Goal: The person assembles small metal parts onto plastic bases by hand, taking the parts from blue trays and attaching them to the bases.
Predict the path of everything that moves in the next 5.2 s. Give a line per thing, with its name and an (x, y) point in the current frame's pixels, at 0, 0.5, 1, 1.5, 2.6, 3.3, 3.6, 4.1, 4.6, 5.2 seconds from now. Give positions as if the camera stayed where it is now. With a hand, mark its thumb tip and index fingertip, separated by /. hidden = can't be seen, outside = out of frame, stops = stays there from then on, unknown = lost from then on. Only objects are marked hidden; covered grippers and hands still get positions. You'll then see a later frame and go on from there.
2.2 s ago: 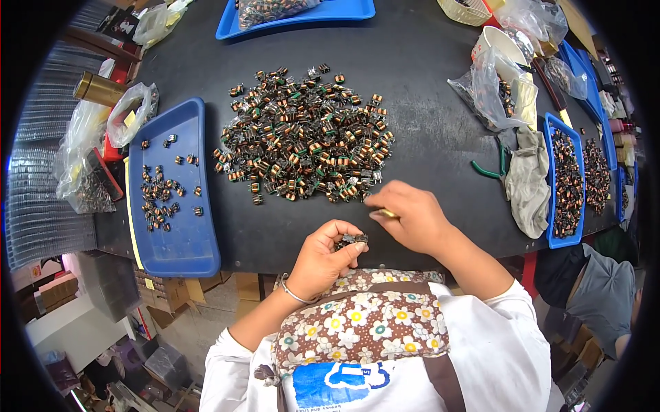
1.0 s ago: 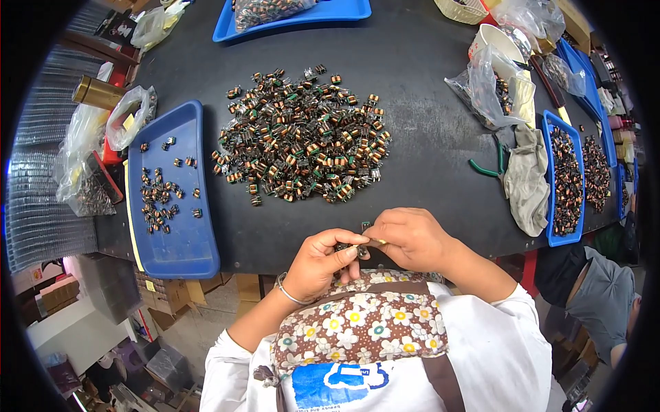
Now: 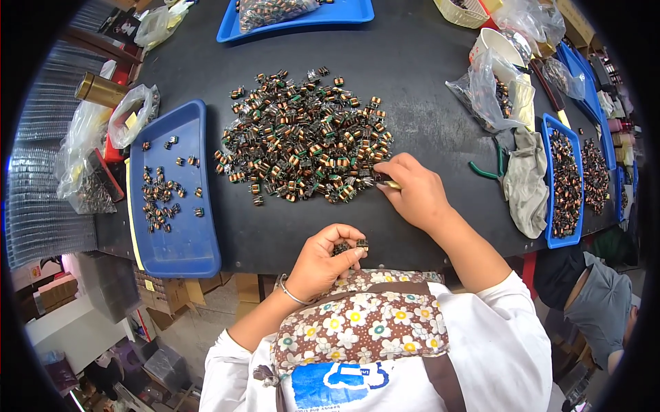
brass tweezers: (390, 183) (392, 230) (380, 244) (383, 247) (386, 196) (388, 228) (387, 210) (386, 229) (388, 241) (406, 174)
handful of small copper coils: (343, 248) (341, 246) (348, 250) (349, 252) (343, 251) (342, 245) (344, 247) (342, 245) (345, 248) (349, 270)
small copper coil on black base: (378, 177) (375, 233) (367, 247) (372, 253) hidden hidden hidden hidden hidden hidden
small copper coil on black base: hidden hidden (368, 214) (368, 214) (356, 238) hidden hidden hidden hidden hidden
small copper coil on black base: hidden (364, 192) (364, 192) (364, 192) (364, 192) (363, 241) (368, 244) (365, 240) (370, 244) hidden
left hand: (360, 251)/(360, 239) (359, 249)/(358, 237) (364, 254)/(365, 242) (363, 252)/(373, 244) (353, 239)/(356, 233) (361, 246)/(362, 233) (364, 249)/(364, 239) (361, 246)/(360, 238) (363, 248)/(365, 242) (355, 251)/(369, 244)
right hand: (386, 184)/(381, 171) (381, 240)/(380, 228) (387, 247)/(381, 241) (387, 248)/(382, 244) (376, 201)/(379, 190) (373, 246)/(374, 238) (371, 219)/(370, 211) (382, 235)/(378, 227) (388, 247)/(384, 239) (395, 175)/(394, 170)

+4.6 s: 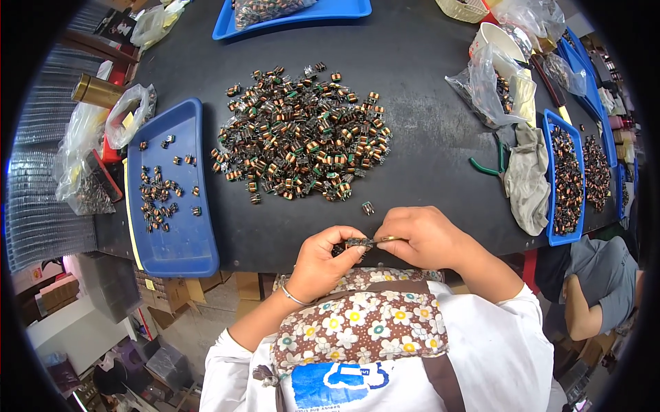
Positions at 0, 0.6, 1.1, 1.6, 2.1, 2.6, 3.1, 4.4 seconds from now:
brass tweezers: (387, 240) (406, 171) (394, 204) (377, 248) (401, 218) (394, 230) (399, 200) (378, 246)
handful of small copper coils: (343, 247) (347, 270) (344, 265) (346, 269) (342, 267) (345, 246) (345, 245) (350, 261)
small copper coil on black base: hidden hidden hidden (385, 187) (385, 187) (385, 187) (385, 194) (369, 253)
small copper coil on black base: hidden hidden hidden (386, 197) (386, 197) (373, 227) (366, 238) hidden
left hand: (362, 247)/(364, 241) (354, 251)/(368, 243) (350, 243)/(363, 237) (354, 246)/(367, 241) (349, 239)/(363, 245) (367, 242)/(369, 226) (365, 243)/(366, 237) (358, 246)/(368, 240)
right hand: (387, 246)/(383, 238) (394, 173)/(393, 167) (392, 205)/(385, 195) (380, 252)/(377, 245) (395, 218)/(395, 209) (388, 230)/(390, 219) (394, 202)/(391, 187) (381, 249)/(379, 243)

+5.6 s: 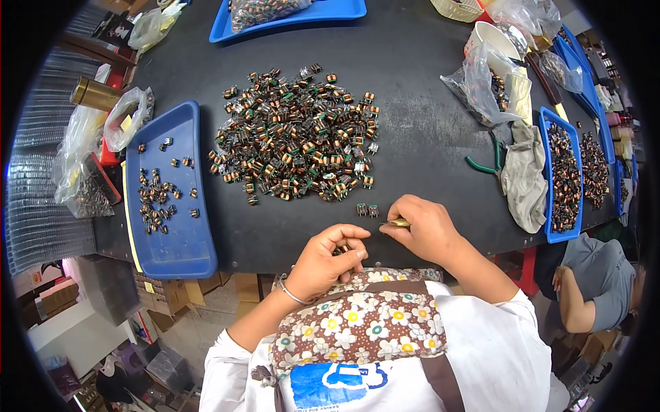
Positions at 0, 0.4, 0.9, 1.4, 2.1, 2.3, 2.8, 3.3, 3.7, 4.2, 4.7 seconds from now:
brass tweezers: (398, 222) (393, 233) (385, 217) (388, 232) (389, 231) (387, 232) (375, 193) (388, 211) (388, 217) (382, 234) (379, 245)
handful of small copper coils: (340, 250) (343, 250) (341, 246) (342, 245) (338, 242) (339, 243) (339, 243) (341, 250) (341, 269) (343, 256) (342, 263)
small copper coil on black base: (361, 209) (361, 209) (361, 209) (361, 209) (364, 238) (361, 240) (361, 240) hidden hidden hidden hidden
small copper coil on black base: (373, 211) (373, 211) (372, 211) (361, 240) (352, 237) (350, 239) (349, 239) hidden hidden hidden hidden
small copper coil on black base: (367, 181) (367, 181) (367, 181) (367, 181) (367, 181) (367, 181) (365, 185) (370, 214) (369, 221) (365, 240) (357, 247)
left hand: (360, 250)/(363, 238) (359, 249)/(365, 238) (358, 246)/(358, 240) (359, 245)/(359, 236) (351, 241)/(352, 233) (357, 245)/(356, 237) (356, 245)/(355, 238) (352, 245)/(355, 236) (349, 246)/(353, 251) (357, 238)/(358, 234) (351, 242)/(359, 237)
right hand: (389, 231)/(395, 218) (386, 241)/(387, 227) (381, 215)/(379, 206) (373, 240)/(371, 232) (373, 241)/(373, 234) (371, 243)/(369, 235) (372, 190)/(372, 181) (376, 221)/(374, 208) (373, 229)/(372, 217) (368, 245)/(364, 232) (368, 248)/(363, 238)

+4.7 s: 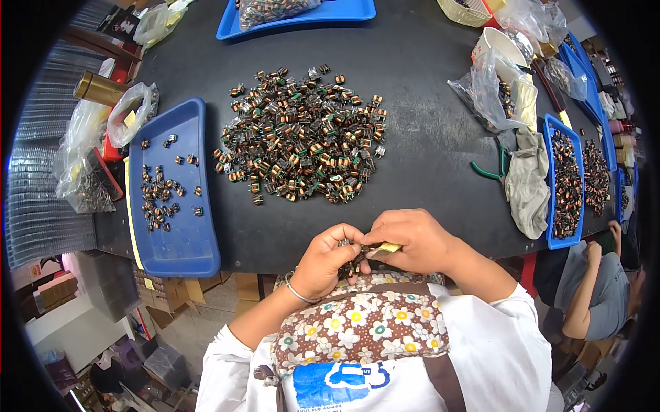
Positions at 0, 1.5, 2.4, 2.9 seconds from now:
brass tweezers: (386, 248) (395, 213) (409, 182) (405, 230)
handful of small copper coils: (349, 266) (350, 249) (347, 235) (353, 241)
small copper coil on black base: hidden (374, 213) (368, 229) (365, 237)
small copper coil on black base: hidden hidden (397, 202) (377, 236)
left hand: (358, 245)/(366, 240) (364, 226)/(369, 218) (365, 234)/(371, 224) (373, 243)/(372, 234)
right hand: (375, 252)/(370, 241) (382, 220)/(380, 204) (406, 184)/(405, 173) (389, 238)/(389, 228)

